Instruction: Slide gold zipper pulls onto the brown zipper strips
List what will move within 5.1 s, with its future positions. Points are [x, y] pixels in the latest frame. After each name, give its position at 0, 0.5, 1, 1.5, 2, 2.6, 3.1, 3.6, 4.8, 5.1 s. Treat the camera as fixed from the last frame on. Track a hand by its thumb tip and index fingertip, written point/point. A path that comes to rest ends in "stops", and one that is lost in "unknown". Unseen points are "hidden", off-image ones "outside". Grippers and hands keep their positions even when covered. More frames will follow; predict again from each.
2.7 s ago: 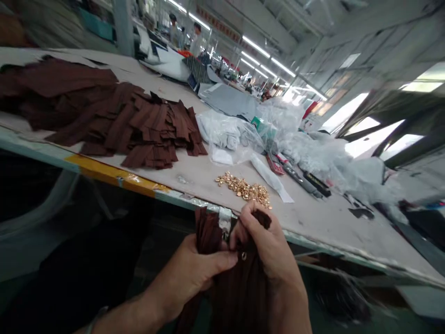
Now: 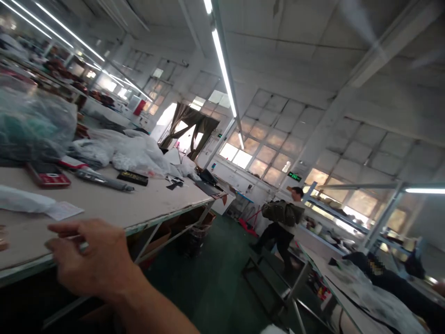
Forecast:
right hand: [49, 242]/[38, 220] outside unknown

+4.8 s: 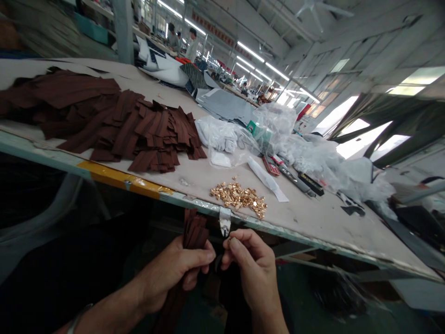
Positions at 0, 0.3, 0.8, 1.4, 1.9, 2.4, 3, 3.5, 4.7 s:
bundle of brown zipper strips: [193, 243] [191, 243] [195, 249] [196, 249] [200, 250] [195, 242] [196, 239] [198, 229] [200, 226]
gold zipper pull: [227, 238] [224, 232] [223, 230] stops
brown zipper strip: hidden hidden hidden hidden [214, 253] [215, 268] [220, 262] [219, 258] [215, 257]
left hand: [215, 253]/[211, 259] [213, 255]/[209, 258] [216, 266]/[211, 270] [215, 266]/[207, 267] [227, 270]/[221, 267] [222, 243]/[215, 254] [221, 239]/[215, 248] [225, 234]/[213, 245] [226, 228]/[218, 239]
right hand: [233, 241]/[229, 240] [227, 238]/[223, 235] [229, 233]/[223, 229] [231, 235]/[235, 236] [220, 246]/[222, 260] [224, 252]/[220, 256] [232, 244]/[230, 258] [233, 236]/[236, 251] [229, 233]/[228, 246]

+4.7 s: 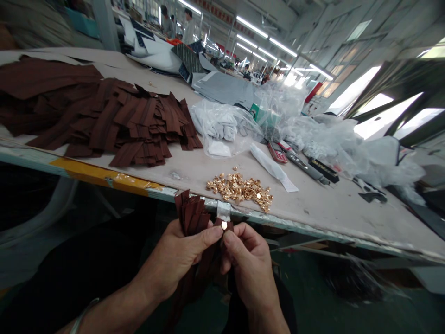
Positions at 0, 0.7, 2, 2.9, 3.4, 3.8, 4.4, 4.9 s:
bundle of brown zipper strips: [193, 225] [191, 225] [196, 221] [191, 227] [195, 233] [195, 230] [192, 246] [191, 234]
brown zipper strip: [211, 260] [211, 262] [218, 247] [243, 208] [251, 270] [244, 275] [247, 252] [230, 265]
gold zipper pull: hidden hidden hidden hidden [222, 240] [221, 237] [222, 228] [224, 225]
left hand: [222, 227]/[214, 239] [222, 229]/[211, 243] [227, 220]/[218, 231] [219, 233]/[214, 238] [220, 239]/[216, 255] [219, 236]/[216, 251] [198, 215]/[218, 250] [205, 228]/[214, 240]
right hand: [227, 232]/[228, 245] [228, 232]/[231, 247] [227, 195]/[224, 188] [234, 197]/[237, 205] [222, 255]/[216, 255] [226, 254]/[217, 250] [228, 236]/[221, 236] [196, 267]/[211, 241]

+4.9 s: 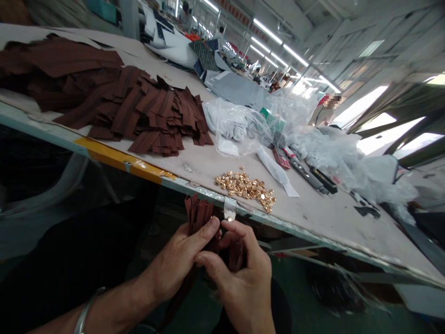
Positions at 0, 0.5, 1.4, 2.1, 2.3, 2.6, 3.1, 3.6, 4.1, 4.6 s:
bundle of brown zipper strips: [199, 224] [191, 227] [202, 229] [201, 213] [202, 212] [203, 212] [205, 208] [204, 208] [211, 224] [199, 220]
brown zipper strip: [236, 255] [252, 255] [251, 263] [235, 268] [236, 267] [235, 267] [233, 270] hidden hidden hidden
brown zipper strip: hidden [215, 247] [223, 267] [215, 267] [215, 265] [217, 263] [216, 260] [221, 246] [244, 242] [242, 192]
left hand: [213, 220]/[220, 232] [213, 220]/[214, 229] [229, 233]/[218, 243] [228, 226]/[216, 235] [229, 226]/[219, 235] [231, 224]/[221, 235] [233, 219]/[225, 230] [228, 207]/[218, 229] [236, 236]/[226, 241] [224, 235]/[220, 235]
right hand: [204, 254]/[218, 232] [225, 242]/[224, 237] [234, 250]/[230, 244] [235, 231]/[236, 244] [235, 229]/[236, 242] [234, 227]/[234, 240] [236, 223]/[236, 237] [240, 200]/[241, 213] [247, 203]/[243, 218] [227, 188]/[237, 203]

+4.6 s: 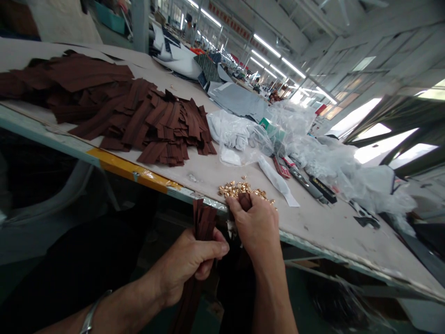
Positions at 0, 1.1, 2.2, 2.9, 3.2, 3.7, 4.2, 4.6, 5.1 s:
bundle of brown zipper strips: [203, 230] [199, 232] [202, 235] [206, 226] [208, 224] stops
brown zipper strip: [245, 202] [251, 251] [251, 283] [244, 286] [243, 288] [241, 293] [239, 293] [237, 291] [231, 291]
left hand: [228, 246]/[223, 246] [222, 229]/[222, 245] [230, 241]/[220, 250] [231, 238]/[222, 249] [233, 236]/[223, 246] [232, 234]/[223, 243] [232, 234]/[224, 246] [233, 235]/[226, 243] [234, 230]/[226, 239]
right hand: [230, 198]/[240, 213] [241, 224]/[242, 219] [233, 263]/[231, 265] [240, 242]/[242, 258] [240, 240]/[242, 255] [239, 239]/[243, 252] [238, 236]/[241, 248] [237, 235]/[240, 248] [241, 231]/[239, 247]

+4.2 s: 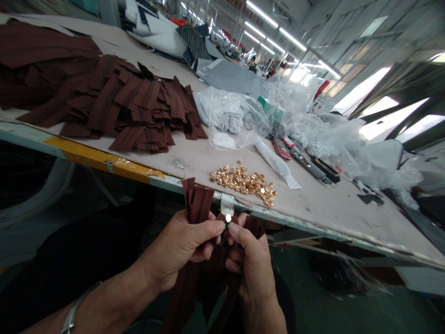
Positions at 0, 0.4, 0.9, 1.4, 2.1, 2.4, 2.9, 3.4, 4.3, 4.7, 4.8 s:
bundle of brown zipper strips: [197, 212] [199, 212] [200, 211] [198, 207] [197, 218] [197, 217] [197, 218] [195, 221] [203, 241] [184, 221] [192, 230]
brown zipper strip: [235, 283] [232, 281] [225, 282] hidden hidden hidden hidden hidden hidden hidden hidden
brown zipper strip: [214, 264] [214, 263] [213, 255] [221, 240] [267, 205] [247, 191] [257, 217] [248, 255] [248, 248] [260, 247] [256, 250]
gold zipper pull: hidden hidden hidden hidden hidden hidden hidden [226, 231] [228, 217] stops
brown zipper strip: hidden hidden hidden hidden hidden hidden hidden hidden [217, 253] [208, 271] [211, 269]
left hand: [226, 222]/[217, 235] [227, 223]/[219, 232] [227, 218]/[219, 227] [224, 205]/[216, 226] [226, 227]/[217, 234] [224, 228]/[217, 234] [226, 227]/[219, 233] [223, 230]/[219, 236] [235, 275]/[223, 270] [216, 222]/[209, 240] [223, 229]/[213, 242]
right hand: [232, 224]/[237, 236] [231, 223]/[235, 236] [235, 218]/[234, 235] [238, 192]/[240, 207] [244, 195]/[247, 200] [232, 188]/[234, 190] [238, 206]/[234, 209] [232, 237]/[227, 231] [218, 238]/[224, 239] [231, 236]/[231, 239] [228, 238]/[227, 242]

